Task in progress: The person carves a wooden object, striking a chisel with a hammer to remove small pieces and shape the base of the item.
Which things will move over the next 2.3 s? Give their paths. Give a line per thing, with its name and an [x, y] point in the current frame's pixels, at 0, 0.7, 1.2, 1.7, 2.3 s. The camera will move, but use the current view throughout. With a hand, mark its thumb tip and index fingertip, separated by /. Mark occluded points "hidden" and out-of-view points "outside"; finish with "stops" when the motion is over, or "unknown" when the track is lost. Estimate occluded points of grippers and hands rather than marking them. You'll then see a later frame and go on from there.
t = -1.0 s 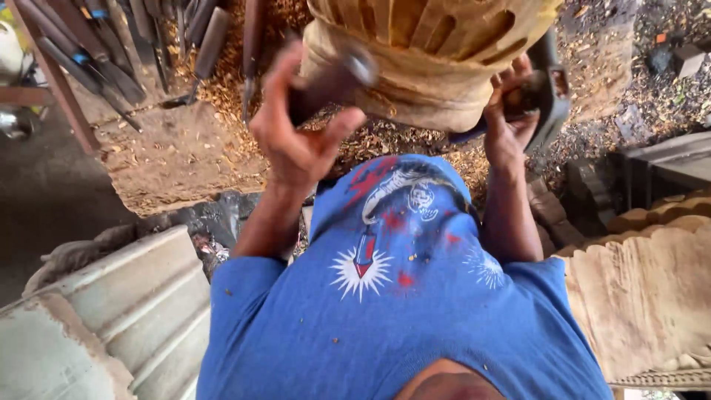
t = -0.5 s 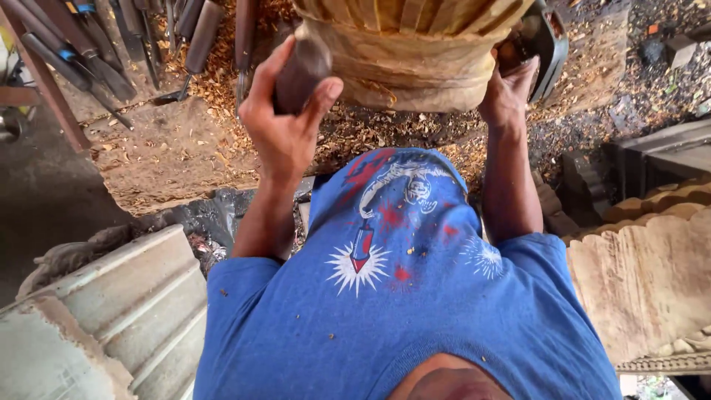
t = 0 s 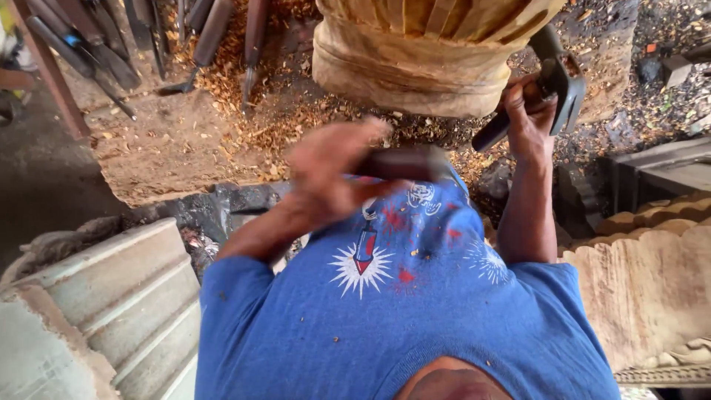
chisel with dark brown wooden handle: [383, 163] [506, 145] [509, 141] [496, 147] [511, 150]
claw hammer with dark handle: [539, 96] [653, 194] [660, 195] [590, 183] [669, 209]
left hand: [409, 176]/[392, 134] [540, 188]/[521, 127] [538, 185]/[514, 129] [535, 191]/[513, 126] [546, 197]/[524, 135]
right hand: [512, 84]/[519, 74] [639, 160]/[629, 169] [683, 182]/[657, 179] [581, 156]/[580, 161] [661, 173]/[661, 184]

